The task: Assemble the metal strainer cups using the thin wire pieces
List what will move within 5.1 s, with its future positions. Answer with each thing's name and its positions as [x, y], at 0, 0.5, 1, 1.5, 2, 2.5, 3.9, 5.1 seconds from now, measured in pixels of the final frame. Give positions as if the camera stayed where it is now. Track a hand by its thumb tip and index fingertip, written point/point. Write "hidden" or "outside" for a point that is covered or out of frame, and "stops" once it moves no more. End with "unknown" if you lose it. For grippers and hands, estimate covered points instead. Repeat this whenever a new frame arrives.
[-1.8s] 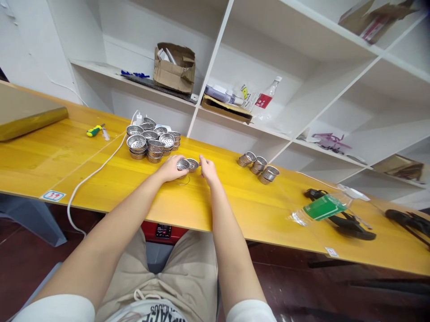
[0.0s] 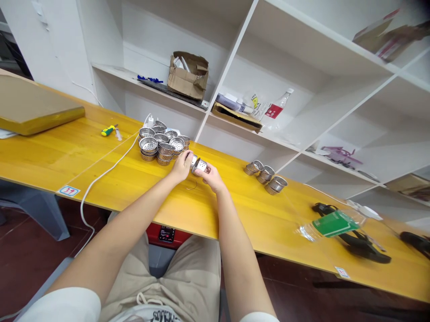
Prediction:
left hand: [192, 155]/[195, 154] [194, 157]/[196, 156] [194, 159]/[198, 156] [197, 166]/[195, 155] [192, 174]/[192, 159] [195, 167]/[193, 160] [191, 161]/[189, 160] unknown
right hand: [195, 170]/[197, 166] [193, 171]/[197, 166] [193, 172]/[197, 169] [198, 171]/[199, 168] [203, 177]/[203, 186] [201, 183]/[201, 189] [197, 179]/[199, 187] [194, 181]/[197, 188]

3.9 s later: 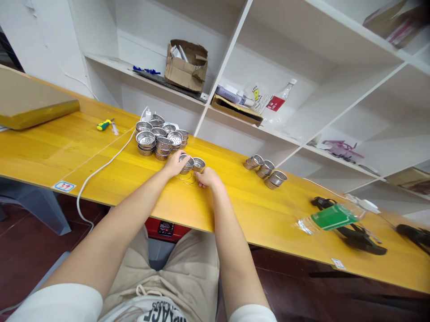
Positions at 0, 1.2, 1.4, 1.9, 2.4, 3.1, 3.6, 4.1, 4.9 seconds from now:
right hand: [195, 173]/[198, 182] [193, 176]/[195, 183] [192, 178]/[195, 183] [190, 180]/[194, 181] [199, 166]/[203, 160] [197, 168]/[201, 171] [198, 162]/[207, 156] [202, 158]/[202, 156] [207, 157]/[209, 158]

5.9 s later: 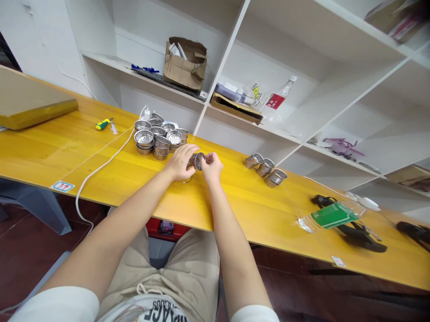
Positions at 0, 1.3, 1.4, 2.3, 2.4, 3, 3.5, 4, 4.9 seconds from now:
perforated metal strainer cup: [200, 161] [195, 157] [192, 155] stops
thin curved wire piece: [189, 180] [189, 180] [189, 180] [189, 180] [189, 180] [189, 180] [189, 180] [189, 180] [200, 180]
left hand: [193, 167]/[200, 150] [194, 162]/[197, 146] [195, 161]/[194, 144] [194, 160]/[189, 147] [191, 155]/[188, 146] [186, 149]/[185, 150] [187, 151]/[175, 158] [181, 147]/[174, 158] [180, 148]/[174, 158]
right hand: [201, 157]/[205, 159] [213, 147]/[212, 163] [223, 146]/[217, 162] unknown

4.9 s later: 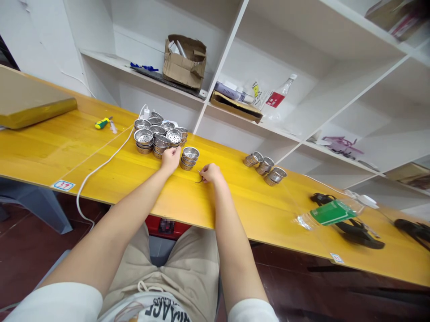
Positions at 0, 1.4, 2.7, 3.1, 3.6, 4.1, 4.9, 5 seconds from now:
perforated metal strainer cup: [191, 155] [191, 153] [195, 166] stops
perforated metal strainer cup: [189, 163] [190, 159] [183, 152] stops
thin curved wire piece: [200, 179] [210, 161] [206, 158] [202, 161] [201, 162] [202, 162] hidden hidden
left hand: [180, 147]/[173, 157] [194, 161]/[190, 147] [196, 174]/[196, 158] [198, 172]/[196, 159] [196, 172]/[196, 158] [196, 172]/[197, 158] [197, 174]/[198, 161] [197, 175]/[198, 162]
right hand: [201, 175]/[200, 175] [210, 157]/[210, 157] [211, 155]/[213, 151] [205, 155]/[207, 152] [202, 157]/[202, 156] [201, 157]/[201, 157] [199, 161]/[194, 163] [199, 162]/[194, 164]

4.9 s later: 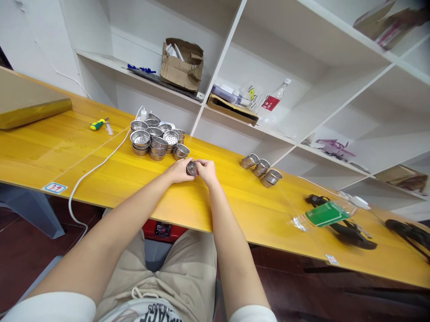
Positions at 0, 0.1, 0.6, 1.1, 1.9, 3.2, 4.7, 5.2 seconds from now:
perforated metal strainer cup: [191, 168] [191, 168] [192, 168] [194, 165] [199, 167] stops
perforated metal strainer cup: [181, 150] [181, 150] [181, 150] [181, 150] [183, 150] [192, 155] [192, 157] [192, 158]
left hand: [194, 176]/[195, 163] [194, 177]/[195, 164] [194, 177]/[195, 164] [196, 171]/[195, 153] [183, 157]/[186, 153] [191, 163]/[189, 161] stops
right hand: [197, 163]/[191, 165] [197, 164]/[191, 165] [195, 163]/[195, 164] [197, 165]/[198, 169] [205, 167]/[205, 167] [216, 179]/[219, 177] stops

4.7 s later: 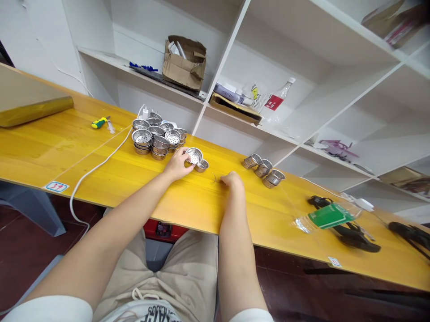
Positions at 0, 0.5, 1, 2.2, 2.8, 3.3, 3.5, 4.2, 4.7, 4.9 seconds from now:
perforated metal strainer cup: [194, 157] [194, 158] [192, 160] [192, 165] [193, 164] [192, 163] [194, 162] [196, 161] [221, 158] [217, 158]
thin curved wire piece: [216, 180] [217, 179] [224, 158] hidden hidden hidden hidden hidden hidden hidden
left hand: [193, 165]/[190, 163] [193, 166]/[190, 164] [195, 167]/[191, 153] [194, 171]/[194, 157] [193, 170]/[194, 158] [194, 171]/[194, 158] [194, 170]/[194, 155] [196, 170]/[195, 152] [196, 171]/[199, 167] [198, 175]/[196, 171]
right hand: [221, 179]/[225, 180] [219, 177]/[224, 177] [223, 159]/[222, 156] [202, 157]/[197, 156] [199, 158]/[193, 159] [197, 158]/[196, 159] [196, 160]/[198, 162] [201, 160]/[200, 165] [222, 159]/[218, 163] [220, 160]/[218, 165]

